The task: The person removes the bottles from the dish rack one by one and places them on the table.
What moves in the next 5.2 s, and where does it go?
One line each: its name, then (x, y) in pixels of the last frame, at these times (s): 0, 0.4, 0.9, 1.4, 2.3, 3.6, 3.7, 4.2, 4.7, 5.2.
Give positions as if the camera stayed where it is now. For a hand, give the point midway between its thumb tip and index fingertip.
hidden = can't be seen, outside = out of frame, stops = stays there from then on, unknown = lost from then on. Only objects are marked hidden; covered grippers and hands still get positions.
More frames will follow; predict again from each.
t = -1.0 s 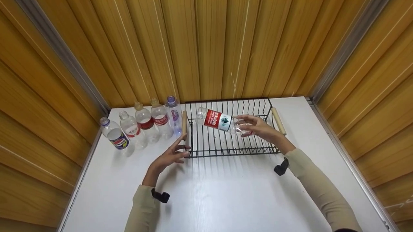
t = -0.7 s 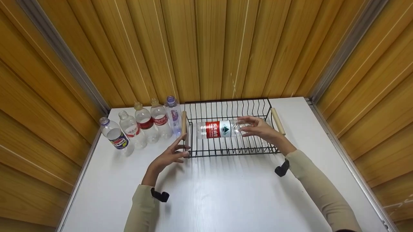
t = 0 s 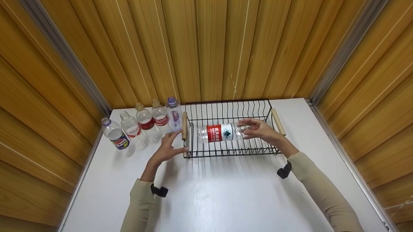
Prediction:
clear water bottle with red and white mountain label: (225, 133) (223, 135) (223, 139) (221, 142) (199, 134) (164, 133) (162, 133) (152, 136) (131, 141) (124, 152)
left hand: (189, 141) (204, 137) (213, 141) (213, 147) (190, 142) (167, 147) (167, 148) (159, 149) (141, 153) (132, 163)
right hand: (245, 130) (244, 131) (244, 136) (245, 136) (280, 120) (283, 127) stops

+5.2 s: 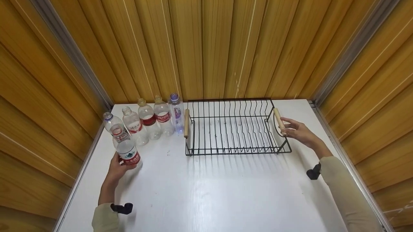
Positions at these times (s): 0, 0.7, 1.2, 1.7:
clear water bottle with red and white mountain label: (125, 148) (123, 153) (111, 150) (107, 147)
left hand: (133, 158) (132, 160) (119, 159) (115, 156)

